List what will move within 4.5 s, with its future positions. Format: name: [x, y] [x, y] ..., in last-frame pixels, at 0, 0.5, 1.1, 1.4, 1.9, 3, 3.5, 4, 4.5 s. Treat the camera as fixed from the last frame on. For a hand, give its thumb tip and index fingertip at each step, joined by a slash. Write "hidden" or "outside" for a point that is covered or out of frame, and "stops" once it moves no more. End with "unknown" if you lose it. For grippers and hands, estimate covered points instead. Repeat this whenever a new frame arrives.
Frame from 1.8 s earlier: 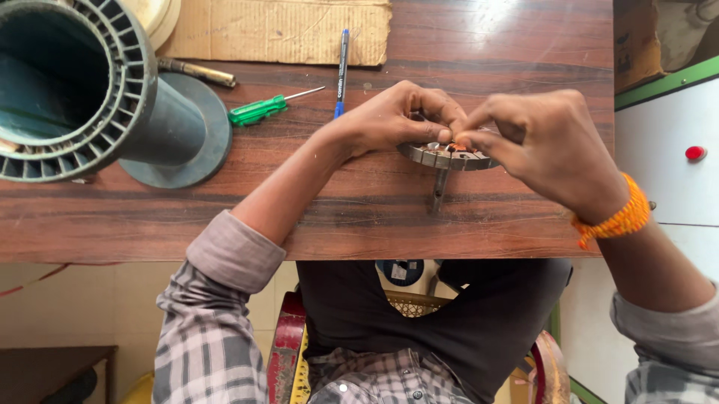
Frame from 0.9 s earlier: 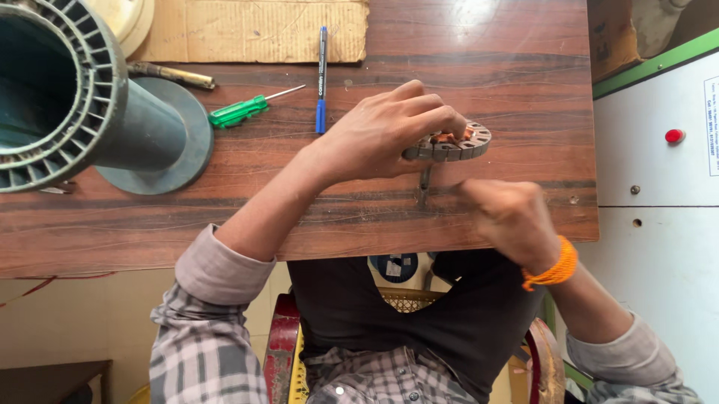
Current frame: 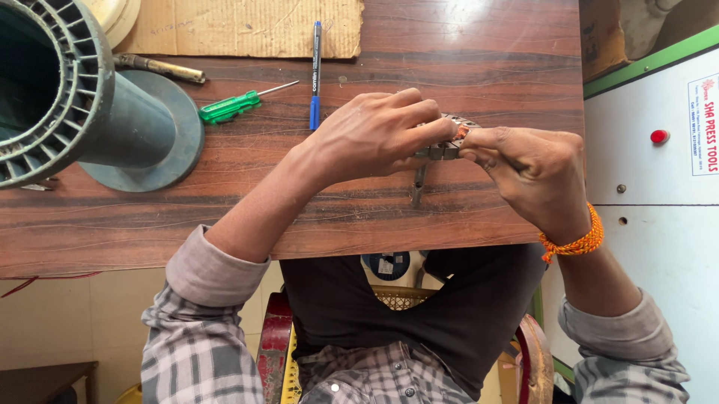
thin copper wire strand: [462, 144] [461, 136] [444, 100] [438, 109] [440, 154] [479, 163] [466, 131] [455, 110] [449, 100]
left hand: [429, 159]/[452, 128] [426, 140]/[457, 126] [444, 113]/[430, 67] [450, 125]/[443, 95] [436, 135]/[447, 129] [435, 157]/[460, 123] [437, 136]/[455, 116] [439, 142]/[439, 126] [461, 125]/[454, 109]
right hand: [466, 149]/[466, 133] [465, 136]/[466, 127] [442, 104]/[440, 94] [436, 102]/[445, 93] [445, 162]/[451, 148] [492, 168]/[494, 160] [474, 129]/[475, 123] [459, 100]/[463, 97] [451, 86]/[460, 84]

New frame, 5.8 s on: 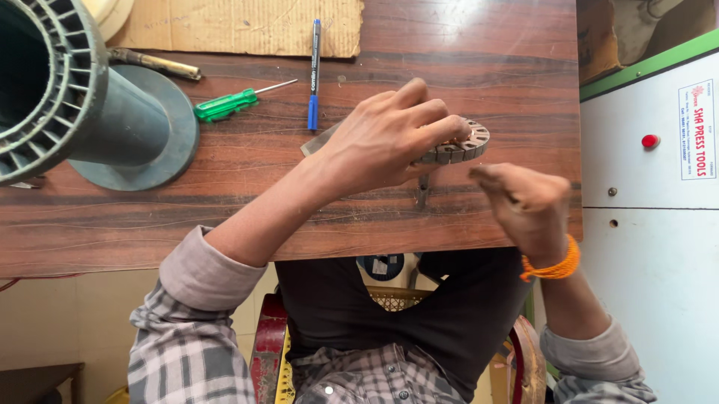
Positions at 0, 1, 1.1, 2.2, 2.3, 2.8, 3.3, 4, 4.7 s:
thin copper wire strand: [467, 168] [461, 112] [453, 110] [428, 177] [424, 181] [445, 164] [468, 145] [471, 138] [453, 101]
left hand: [444, 163]/[459, 130] [447, 169]/[450, 111] [449, 139]/[437, 88] [422, 139]/[432, 140] [426, 138]/[437, 137] [427, 164]/[465, 128] [437, 152]/[460, 127] [439, 147]/[444, 127] [441, 157]/[426, 137]
right hand: [475, 176]/[473, 170] [467, 103]/[473, 101] [458, 102]/[465, 99] [440, 192]/[437, 183] [434, 202]/[429, 194] [473, 199]/[464, 197] [475, 142]/[481, 135] [480, 136]/[481, 127] [458, 81]/[463, 81]

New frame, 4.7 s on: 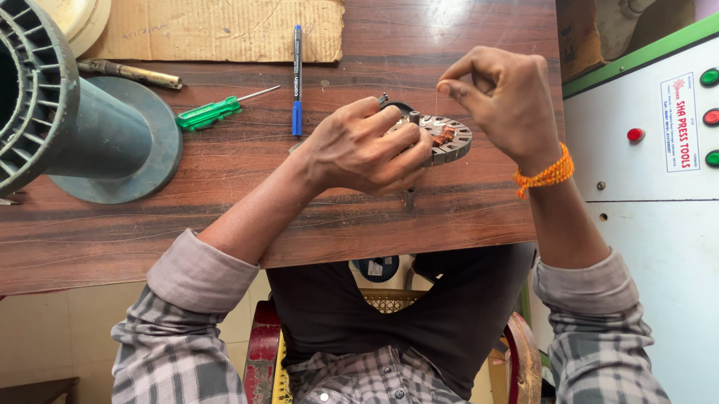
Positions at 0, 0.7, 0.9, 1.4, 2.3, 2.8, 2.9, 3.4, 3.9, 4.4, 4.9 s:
round slotted metal stator with shaft and copper coils: [427, 140] [426, 147] [426, 146] [422, 140] [424, 144] [424, 141] [422, 143] [411, 150] [420, 144] stops
thin copper wire strand: [436, 102] [427, 96] [444, 114] [411, 176] [454, 153] [426, 104] [421, 104] [414, 149] [407, 176] [439, 171] [445, 156]
left hand: [427, 158]/[411, 138] [435, 133]/[434, 108] [425, 133]/[429, 127] [415, 139]/[426, 132] [414, 155]/[429, 124] [431, 161]/[405, 126] [434, 118]/[408, 92] [411, 148]/[421, 136] [413, 146]/[422, 135] [414, 171]/[438, 131] [411, 159]/[402, 135]
right hand: [440, 82]/[445, 82] [434, 71]/[441, 70] [451, 105]/[453, 97] [409, 195]/[409, 187] [462, 143]/[465, 136] [431, 87]/[431, 87] [427, 92]/[429, 86] [423, 142]/[427, 129] [424, 193]/[413, 178] [456, 179]/[442, 168] [451, 154]/[456, 145]

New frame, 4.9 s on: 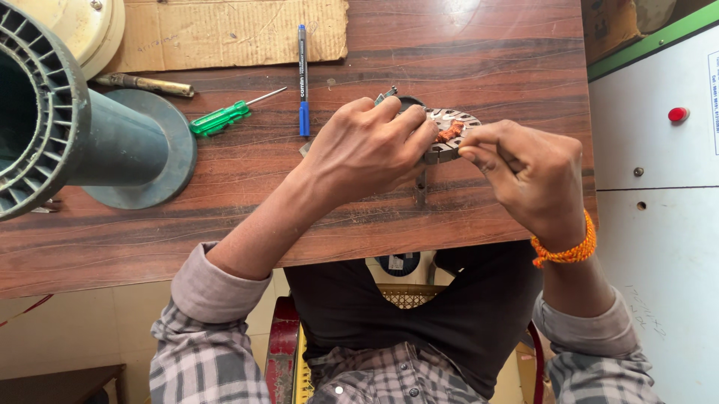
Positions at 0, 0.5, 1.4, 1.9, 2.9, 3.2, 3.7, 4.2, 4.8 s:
thin copper wire strand: [458, 148] [461, 153] [432, 103] [427, 147] [463, 168] [468, 169] [460, 158] [466, 119] [432, 102]
left hand: [424, 152]/[414, 128] [426, 136]/[414, 125] [453, 113]/[441, 82] [424, 142]/[434, 130] [438, 172]/[454, 120] [431, 169]/[439, 120] [437, 163]/[438, 123] [435, 162]/[433, 121] [442, 111]/[440, 67]
right hand: [464, 146]/[470, 137] [467, 149]/[474, 138] [432, 91]/[446, 80] [435, 150]/[439, 135] [476, 174]/[477, 168] [482, 174]/[484, 168] [469, 159]/[470, 154] [474, 118]/[475, 115] [437, 91]/[451, 81]

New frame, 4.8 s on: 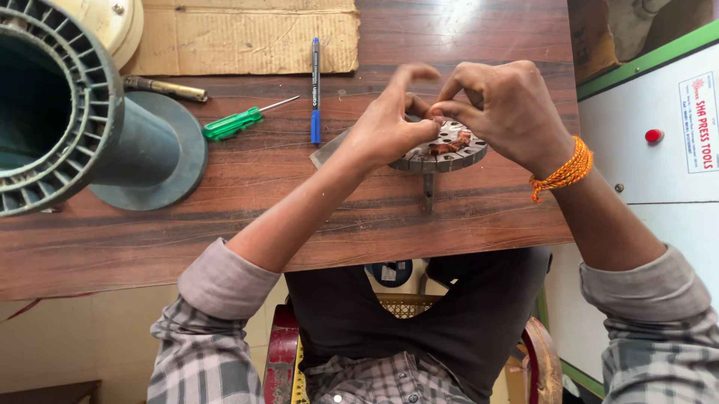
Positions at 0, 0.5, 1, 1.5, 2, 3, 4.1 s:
thin copper wire strand: [431, 117] [443, 160] [434, 187] [448, 174] [466, 159] [435, 114] [431, 183]
left hand: [441, 125]/[438, 84] [425, 139]/[436, 138] [411, 134]/[440, 141] [436, 174]/[469, 128] [435, 170]/[439, 127] [441, 149]/[413, 121] [431, 151]/[440, 144]
right hand: [436, 106]/[449, 97] [448, 169]/[452, 154] [451, 208]/[445, 202] [470, 206]/[463, 198] [476, 157]/[477, 148] [440, 104]/[444, 100] [436, 194]/[442, 186]

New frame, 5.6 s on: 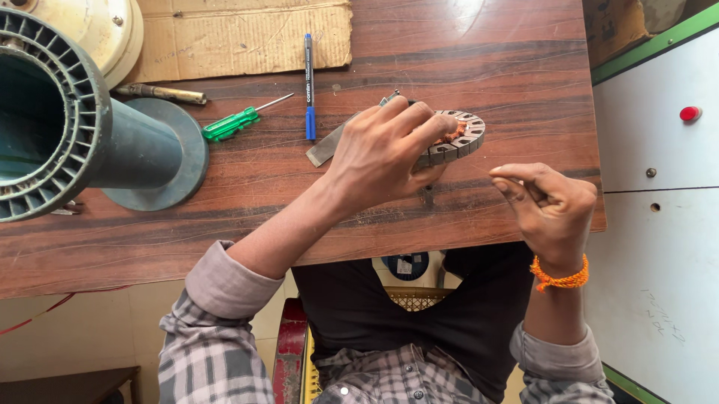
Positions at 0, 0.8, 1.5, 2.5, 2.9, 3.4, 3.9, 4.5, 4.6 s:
thin copper wire strand: [485, 171] [456, 112] [428, 129] [478, 169] [469, 156] [463, 164] [467, 148] [460, 126] [461, 117]
left hand: [445, 162]/[446, 121] [448, 160]/[454, 132] [434, 139]/[439, 134] [436, 170]/[464, 113] [420, 158]/[441, 125] [431, 159]/[447, 125] stops
right hand: [495, 172]/[498, 167] [462, 104]/[464, 103] [430, 122]/[444, 112] [488, 172]/[484, 168] [483, 149]/[484, 145] [474, 158]/[477, 154] [476, 140]/[480, 137] [469, 121]/[471, 119] [468, 108]/[470, 106]

